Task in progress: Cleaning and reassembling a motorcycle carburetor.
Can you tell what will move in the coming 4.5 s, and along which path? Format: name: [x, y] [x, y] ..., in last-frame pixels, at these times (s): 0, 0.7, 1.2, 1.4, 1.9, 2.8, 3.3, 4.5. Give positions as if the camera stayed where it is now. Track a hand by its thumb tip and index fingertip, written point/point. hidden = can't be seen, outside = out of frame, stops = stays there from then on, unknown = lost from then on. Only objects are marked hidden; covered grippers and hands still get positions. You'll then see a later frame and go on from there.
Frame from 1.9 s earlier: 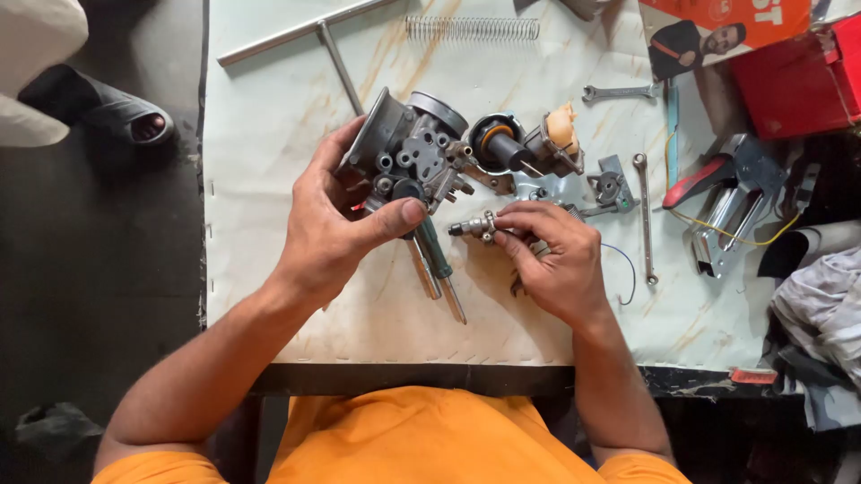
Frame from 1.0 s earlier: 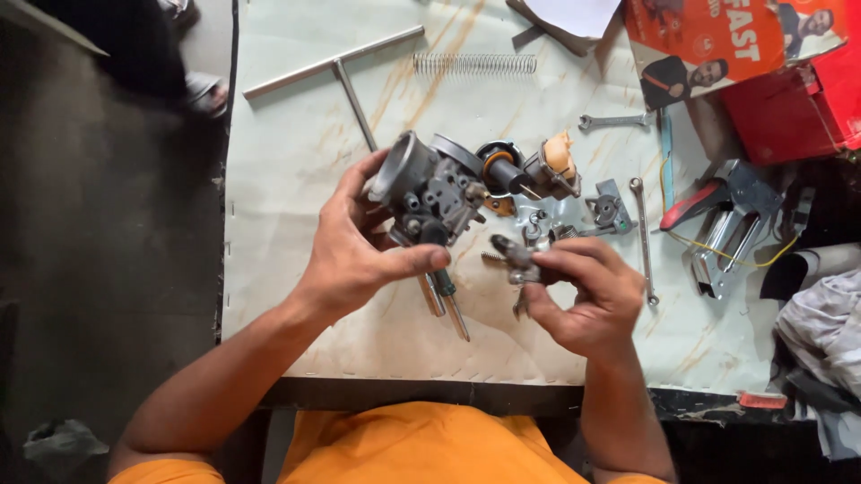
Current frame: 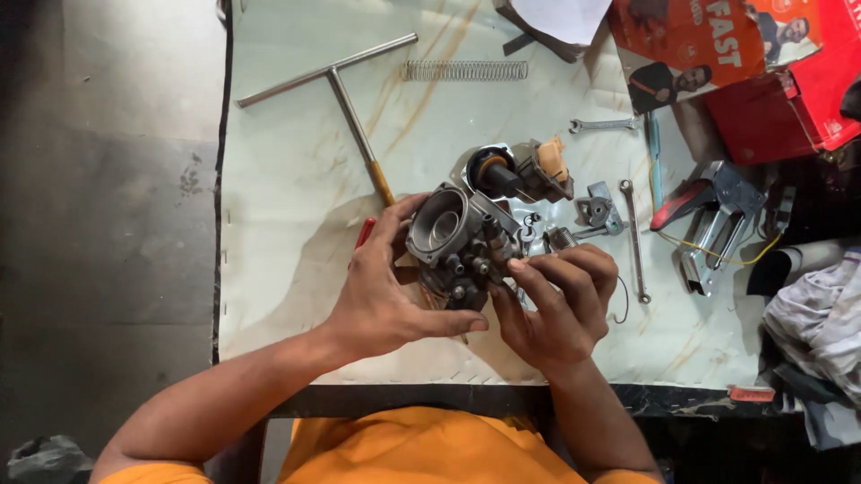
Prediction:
gray metal carburetor body: [460, 247] [463, 251] [462, 252] [433, 224] [367, 172] [388, 215] [381, 215] [375, 202]
metal choke plunger with black tip: [500, 250] [495, 248] [493, 247] [460, 221] [393, 163] [416, 204] [411, 203] [409, 196]
red-handled screwdriver: [366, 234] [366, 234] [366, 234] [361, 246] [349, 275] [600, 347] [559, 300] [536, 268]
left hand: [479, 322]/[434, 195] [485, 332]/[434, 197] [478, 333]/[438, 201] [447, 304]/[408, 171] [387, 251]/[325, 124] [423, 306]/[348, 156] [420, 306]/[341, 157] [423, 287]/[318, 144]
right hand: [496, 273]/[516, 262] [491, 278]/[507, 269] [498, 282]/[519, 270] [556, 283]/[590, 265] [407, 290]/[370, 268] [604, 345]/[659, 352] [570, 290]/[601, 291] [512, 308]/[583, 265]

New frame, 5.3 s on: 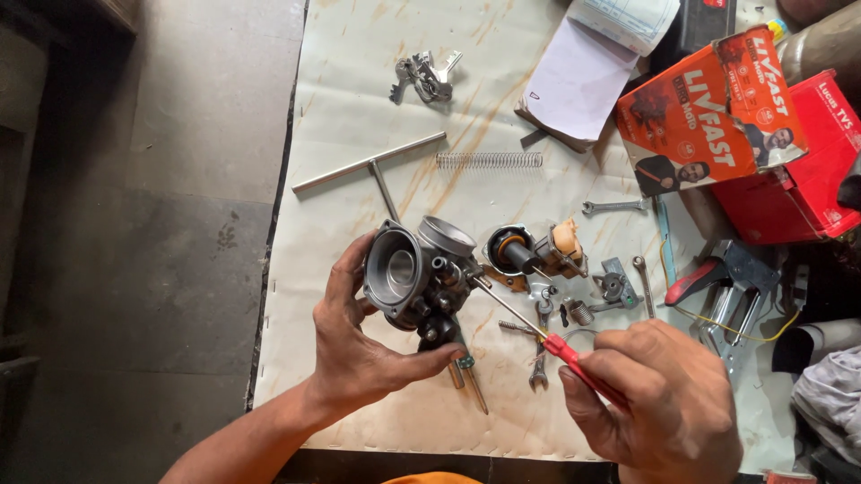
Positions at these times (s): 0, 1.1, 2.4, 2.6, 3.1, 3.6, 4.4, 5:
gray metal carburetor body: [420, 277] [420, 277] [421, 276] [421, 277] [417, 274] [412, 272] [403, 264] [402, 266]
metal choke plunger with black tip: [449, 273] [450, 275] [448, 272] [450, 274] [446, 269] [442, 266] stops
red-handled screwdriver: [553, 344] [551, 340] [552, 334] [549, 340] [541, 332] [538, 327] [532, 312] [514, 300]
left hand: [456, 351]/[377, 229] [456, 350]/[379, 227] [454, 345]/[375, 227] [454, 344]/[376, 229] [450, 338]/[391, 238] [449, 333]/[384, 236] [443, 322]/[374, 236] [446, 321]/[368, 240]
right hand: [555, 363]/[595, 347] [552, 358]/[590, 344] [550, 352]/[583, 328] [550, 345]/[592, 341] [543, 345]/[576, 333] [538, 346]/[568, 321] [541, 321]/[563, 316] [517, 314]/[524, 295]

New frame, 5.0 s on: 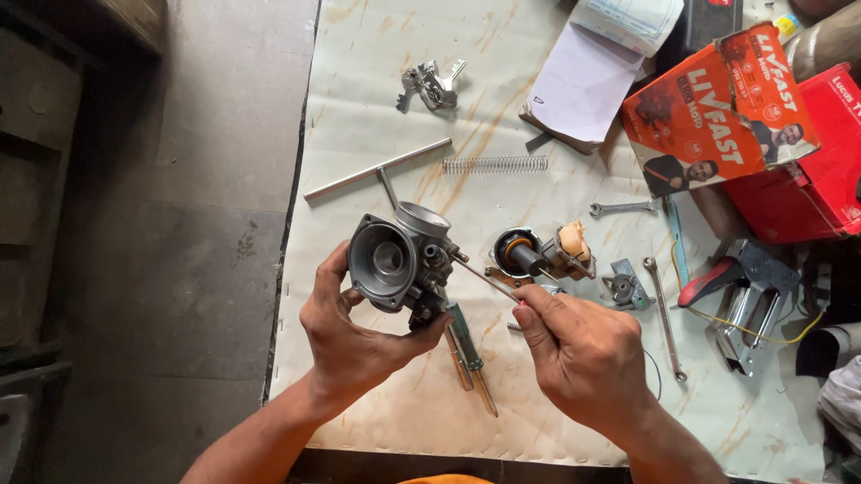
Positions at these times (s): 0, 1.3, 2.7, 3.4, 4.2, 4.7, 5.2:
red-handled screwdriver: [513, 296] [511, 323] [521, 326] [513, 324] [510, 331] [500, 325] [508, 325]
right hand: [516, 310]/[523, 291] [526, 337]/[518, 313] [502, 337]/[523, 302] [508, 329]/[530, 318] [496, 344]/[521, 322] [510, 351]/[512, 323] [513, 346]/[520, 321]

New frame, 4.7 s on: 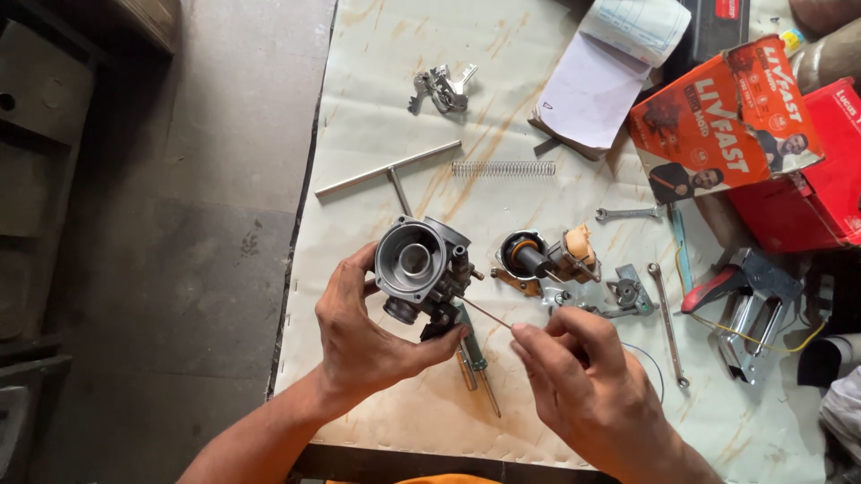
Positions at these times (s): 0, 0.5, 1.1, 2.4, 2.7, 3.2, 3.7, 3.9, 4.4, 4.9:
gray metal carburetor body: [422, 270] [424, 271] [422, 269] [462, 293] [466, 297] [457, 285] [463, 300] [470, 309] [483, 315] [476, 311]
metal choke plunger with black tip: [460, 265] [461, 265] [460, 262] [503, 292] [506, 295] [489, 285] [474, 284] [483, 298] [503, 304] [490, 292]
red-handled screwdriver: [511, 327] [520, 327] [513, 325] [489, 326] [488, 330] [554, 335] [513, 374] [520, 369] [529, 369] [536, 386]
small metal shaft: [526, 329] [526, 329] [526, 329] [526, 329] [526, 329] [526, 329] [526, 329] [526, 329] [545, 329] [564, 329]
left hand: [459, 323]/[389, 241] [460, 322]/[389, 241] [458, 319]/[388, 241] [481, 336]/[438, 272] [483, 336]/[443, 280] [478, 343]/[431, 248] [446, 335]/[448, 268] [452, 348]/[456, 273] [475, 357]/[470, 280] [452, 333]/[474, 301]
right hand: [520, 353]/[523, 325] [523, 348]/[532, 322] [516, 338]/[521, 313] [520, 352]/[502, 326] [517, 351]/[500, 332] [570, 351]/[571, 329] [535, 392]/[534, 375] [527, 389]/[540, 374] [531, 343]/[531, 315] [563, 333]/[560, 324]

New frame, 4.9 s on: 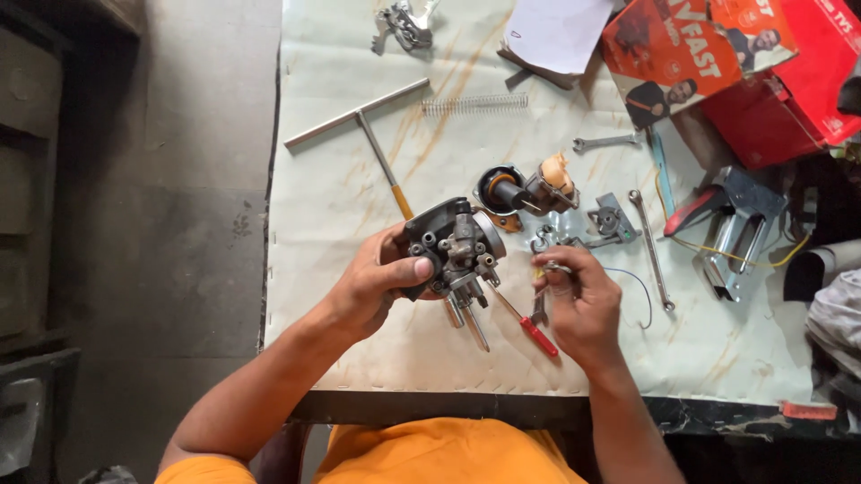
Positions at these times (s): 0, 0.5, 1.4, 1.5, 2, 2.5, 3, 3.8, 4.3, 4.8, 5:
gray metal carburetor body: [451, 246] [447, 239] [455, 251] [457, 254] [474, 259] [494, 282] [513, 283] [456, 305] [445, 295] [455, 308] [466, 301]
metal choke plunger with black tip: [463, 226] [457, 214] [486, 253] [497, 258] hidden hidden hidden hidden hidden hidden hidden
small metal shaft: [554, 268] [527, 290] [534, 282] [535, 275] [532, 275] hidden hidden [578, 280] [577, 310] [566, 257] [536, 270]
left hand: [424, 266]/[451, 239] [416, 245]/[452, 236] [460, 321]/[436, 208] [464, 311]/[432, 217] [469, 289]/[453, 228] [483, 311]/[514, 313] [474, 289]/[470, 233] [441, 335]/[469, 262] [435, 323]/[463, 254] [440, 343]/[478, 275] [448, 340]/[481, 267]
right hand: [549, 268]/[546, 260] [542, 278]/[527, 277] [531, 287]/[525, 278] [531, 285]/[526, 268] [532, 282]/[523, 269] [547, 328]/[528, 248] [521, 322]/[552, 251] [583, 280]/[583, 269] [566, 305]/[577, 289] [563, 265]/[570, 250] [521, 276]/[533, 256]

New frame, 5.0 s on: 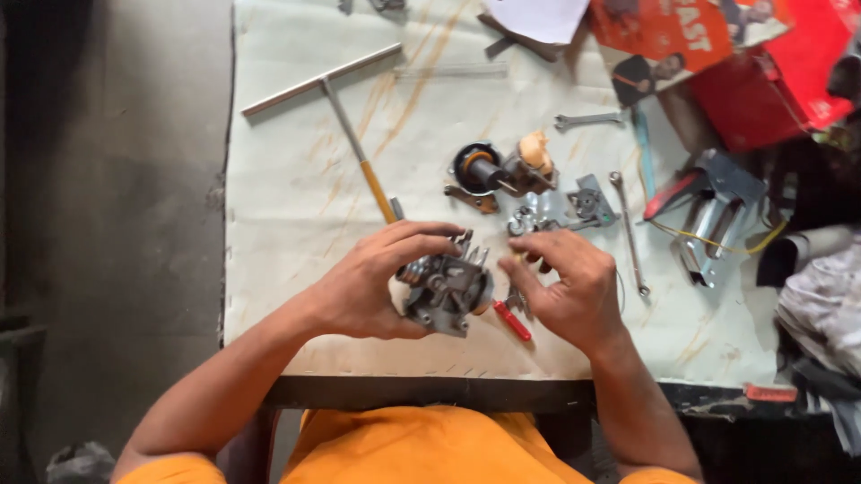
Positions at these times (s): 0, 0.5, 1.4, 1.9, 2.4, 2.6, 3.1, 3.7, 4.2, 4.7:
gray metal carburetor body: [445, 286] [454, 286] [472, 292] stops
short coil spring: [558, 231] [558, 231] [558, 231] [559, 232] [560, 231] [564, 231] [560, 239] [586, 276] [556, 281] [555, 263]
left hand: [424, 331]/[458, 254] [443, 338]/[454, 234] [450, 339]/[466, 247] [452, 346]/[469, 245] [454, 339]/[471, 244] [455, 340]/[472, 243] [454, 342]/[471, 244] [459, 374]/[468, 238] [432, 348]/[422, 216] [456, 366]/[464, 236]
right hand: [502, 262]/[515, 241] [468, 334]/[500, 245] [489, 358]/[545, 230] [568, 246]/[574, 230] [556, 246]/[566, 219] [563, 248]/[572, 215] [552, 252]/[572, 225] [604, 293]/[571, 269] [546, 291]/[561, 265] [557, 286]/[554, 246]

